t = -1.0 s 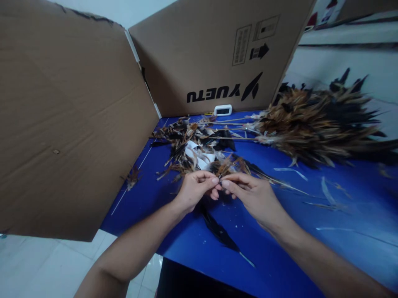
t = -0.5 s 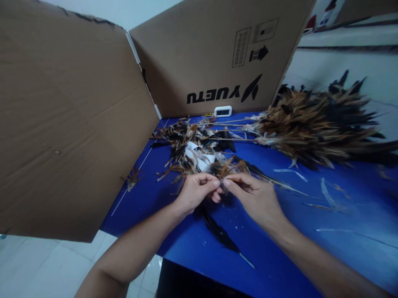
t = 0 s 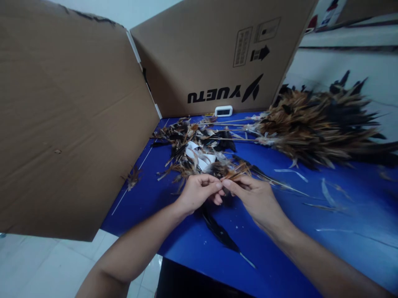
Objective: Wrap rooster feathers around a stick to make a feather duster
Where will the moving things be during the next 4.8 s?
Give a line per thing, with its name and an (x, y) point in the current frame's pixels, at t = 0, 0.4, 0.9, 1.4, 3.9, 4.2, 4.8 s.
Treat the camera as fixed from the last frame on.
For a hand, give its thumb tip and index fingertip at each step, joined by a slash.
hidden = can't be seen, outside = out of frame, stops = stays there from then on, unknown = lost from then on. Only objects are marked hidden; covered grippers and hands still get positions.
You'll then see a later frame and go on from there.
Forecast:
small orange-brown feather: (228, 176) (224, 173) (202, 151) (207, 154) hidden (220, 185) (219, 170)
small grey-brown feather: (163, 175) (163, 175) (163, 175) (163, 175) (161, 172) (177, 175) (225, 183)
left hand: (225, 183)/(224, 188) (222, 183)/(221, 187) (204, 165)/(203, 168) (207, 167)/(206, 170) unknown
right hand: (224, 181)/(222, 183) (225, 182)/(222, 185) (226, 190)/(220, 190) (220, 178)/(218, 182) (163, 170)/(163, 172) (181, 159)/(181, 159) (231, 178)/(222, 179)

